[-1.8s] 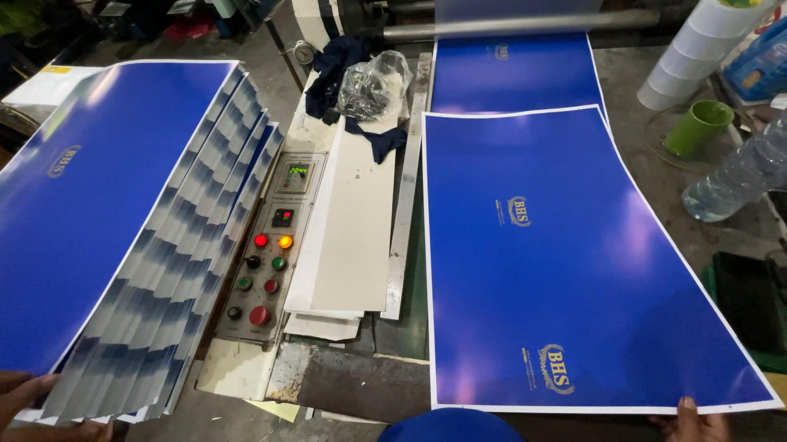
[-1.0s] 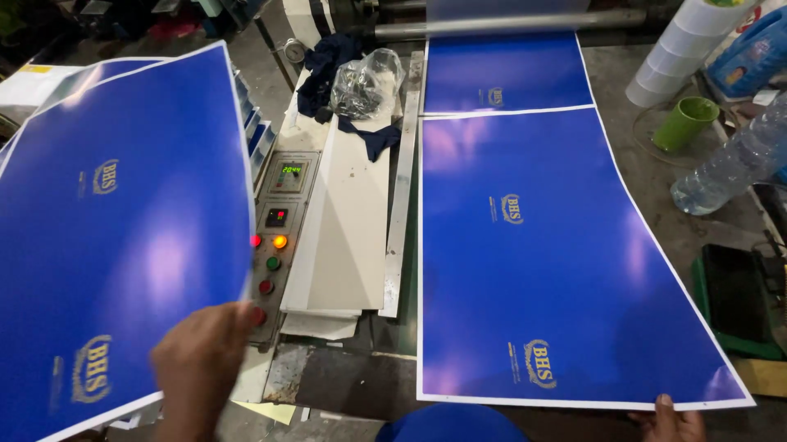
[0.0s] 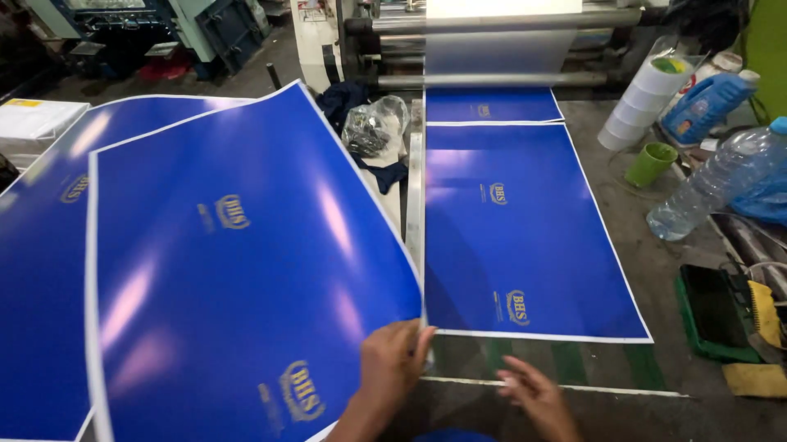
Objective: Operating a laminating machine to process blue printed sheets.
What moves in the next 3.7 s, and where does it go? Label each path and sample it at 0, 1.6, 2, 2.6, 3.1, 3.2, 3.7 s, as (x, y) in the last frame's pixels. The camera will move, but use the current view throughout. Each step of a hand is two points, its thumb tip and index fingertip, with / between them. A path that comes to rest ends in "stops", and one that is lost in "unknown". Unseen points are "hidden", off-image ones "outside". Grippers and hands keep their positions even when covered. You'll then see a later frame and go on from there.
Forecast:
blue printed sheet: (246, 270) (534, 284) (533, 286) (530, 292) (531, 292) (529, 294) (527, 281)
blue printed sheet: (43, 246) (79, 234) (84, 182) (187, 251) (199, 248) (199, 254) (194, 253)
left hand: (431, 331)/(420, 330) (56, 432)/outside (114, 351)/(102, 352) (340, 317)/(335, 316) (344, 321)/(339, 320) (346, 321)/(341, 319) (350, 322)/(346, 319)
right hand: (512, 380)/(510, 359) (649, 411)/(661, 385) (648, 424)/(654, 408) (646, 435)/(653, 416) (644, 435)/(654, 416) (646, 434)/(656, 414) (631, 415)/(635, 400)

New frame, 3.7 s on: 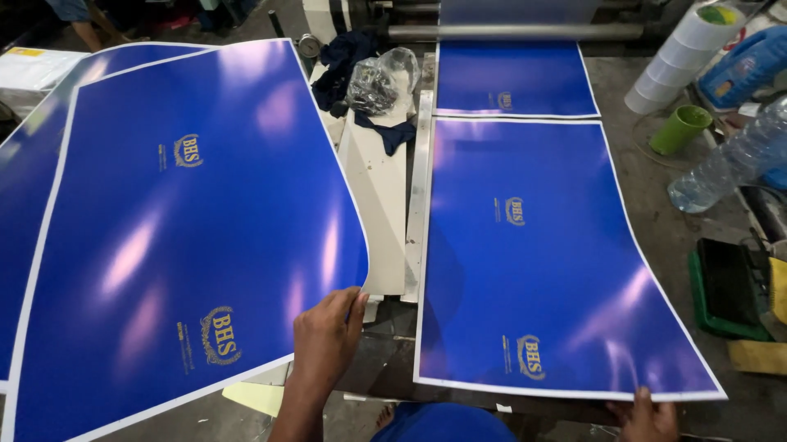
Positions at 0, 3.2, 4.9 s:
blue printed sheet: (541, 252) (516, 68) (516, 68)
blue printed sheet: (197, 227) (536, 249) (538, 216)
blue printed sheet: (27, 209) (27, 209) (112, 181)
left hand: (365, 298)/(360, 294) (249, 305)/(231, 306) (107, 305)/(95, 335)
right hand: (641, 388)/(646, 373) (643, 405)/(658, 385) (621, 337)/(617, 334)

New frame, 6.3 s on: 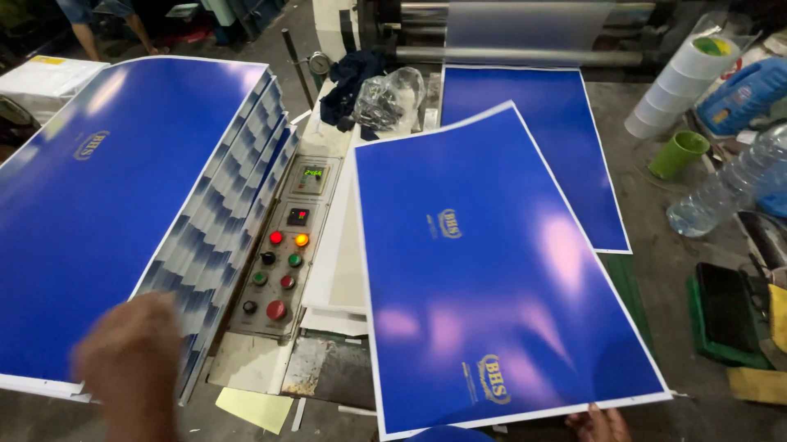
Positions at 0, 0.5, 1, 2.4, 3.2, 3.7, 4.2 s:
blue printed sheet: (486, 264) (534, 270) (542, 278) (528, 230) (489, 105) stops
blue printed sheet: (105, 190) (97, 185) (102, 167) (185, 226) (432, 263) (485, 271) (536, 279)
left hand: (167, 307)/(154, 317) (87, 371)/(58, 393) (74, 329)/(66, 351) (344, 312)/(335, 307) (502, 356)/(485, 330) (254, 301)/(243, 307) (253, 304)/(240, 306)
right hand: (592, 402)/(591, 385) (644, 415)/(648, 397) (654, 436)/(657, 418) (613, 376)/(606, 375) (533, 392)/(527, 387) unknown

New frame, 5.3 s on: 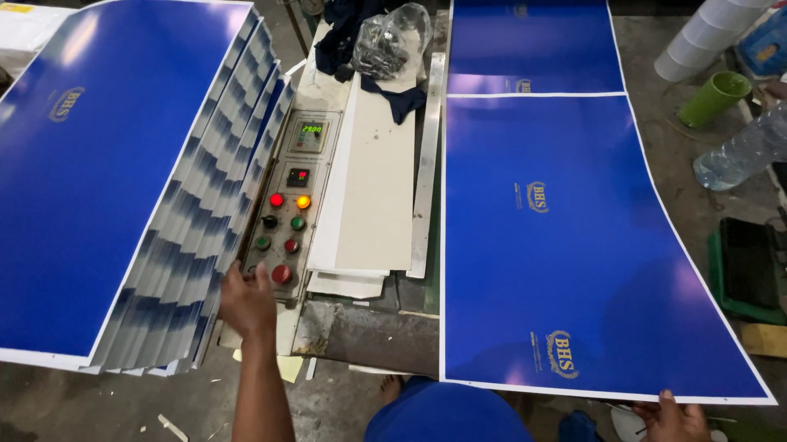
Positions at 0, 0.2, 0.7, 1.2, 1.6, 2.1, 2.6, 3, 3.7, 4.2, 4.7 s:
blue printed sheet: (566, 233) (569, 231) (555, 208) (582, 26) stops
blue printed sheet: (86, 160) (86, 160) (87, 148) (128, 168) (184, 197) (400, 220) (518, 234) (564, 235) (564, 223) (558, 168) (553, 50)
blue printed sheet: hidden hidden hidden (91, 146) (91, 146) (91, 146) (91, 146) (88, 146) (141, 168) (171, 189) (302, 214)
left hand: (259, 266)/(237, 264) (166, 283)/(167, 294) (101, 338)/(73, 351) unknown
right hand: (665, 391)/(665, 378) (665, 390)/(669, 380) (623, 331)/(623, 328) (593, 315)/(593, 304) (502, 306)/(497, 290) (506, 337)/(497, 330) (616, 365)/(623, 350) (670, 385)/(674, 372) (653, 378)/(654, 369) (624, 300)/(620, 296) (465, 344)/(466, 312)

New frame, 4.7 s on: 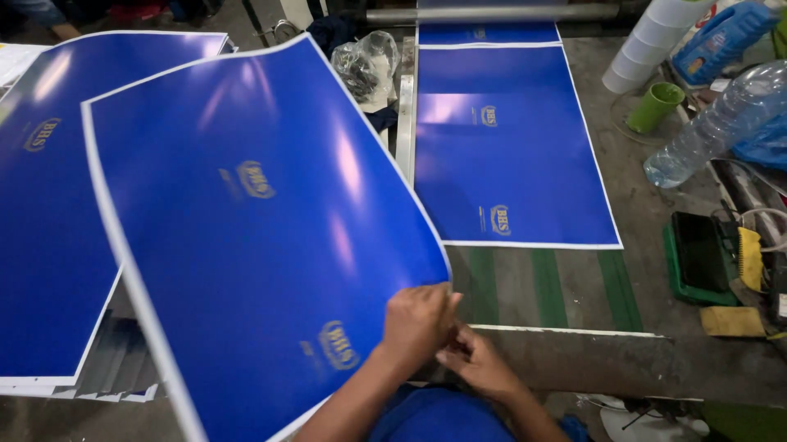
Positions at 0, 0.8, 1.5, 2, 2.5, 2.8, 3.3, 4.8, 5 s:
blue printed sheet: (271, 233) (494, 235) (542, 241) (536, 239) (517, 196) (454, 29) stops
blue printed sheet: (55, 196) (55, 196) (69, 170) (104, 231) (107, 242) (116, 251) (302, 229) (537, 240) (532, 237)
blue printed sheet: hidden hidden (70, 66) (70, 66) (70, 66) (70, 66) (70, 66) hidden (67, 191)
left hand: (456, 298)/(444, 295) (178, 288)/(158, 297) (46, 334)/(43, 352) (218, 294)/(211, 305) (275, 284)/(270, 285) (318, 305)/(312, 296) (478, 293)/(468, 288) unknown
right hand: (447, 351)/(446, 319) (606, 353)/(604, 343) (659, 385)/(661, 372) (649, 380)/(650, 367) (605, 310)/(605, 306) (586, 290)/(588, 284) (457, 348)/(454, 322) (643, 383)/(649, 368) (637, 383)/(643, 368)

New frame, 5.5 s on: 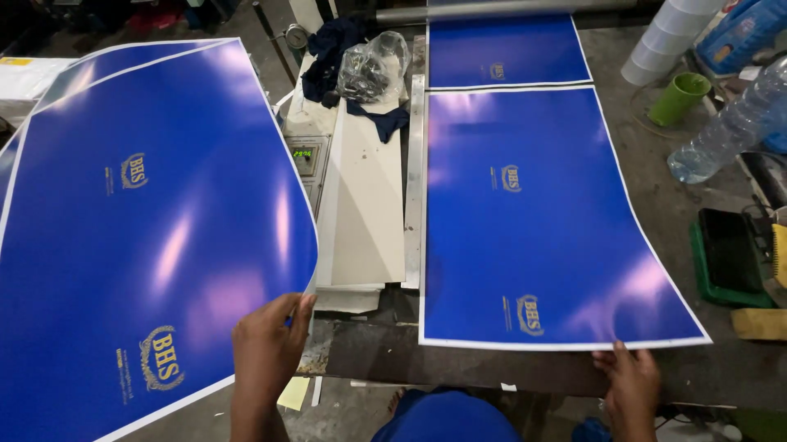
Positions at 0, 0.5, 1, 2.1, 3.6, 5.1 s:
blue printed sheet: (535, 211) (490, 53) (490, 53) (490, 53) (490, 53) hidden
blue printed sheet: (148, 233) (198, 264) (386, 227) (542, 236) (514, 178) (514, 178)
blue printed sheet: (86, 68) (86, 68) (86, 68) (71, 203) (193, 261) (536, 238)
blue printed sheet: hidden hidden hidden (128, 331) (128, 331) (84, 218)
left hand: (314, 298)/(304, 303) (407, 316)/(395, 308) (526, 342)/(511, 319) (93, 352)/(82, 370) (390, 315)/(382, 309) (177, 341)/(148, 338)
right hand: (620, 342)/(621, 337) (553, 322)/(551, 307) (518, 341)/(509, 340) (673, 374)/(675, 365) (588, 330)/(589, 317) (658, 370)/(660, 354)

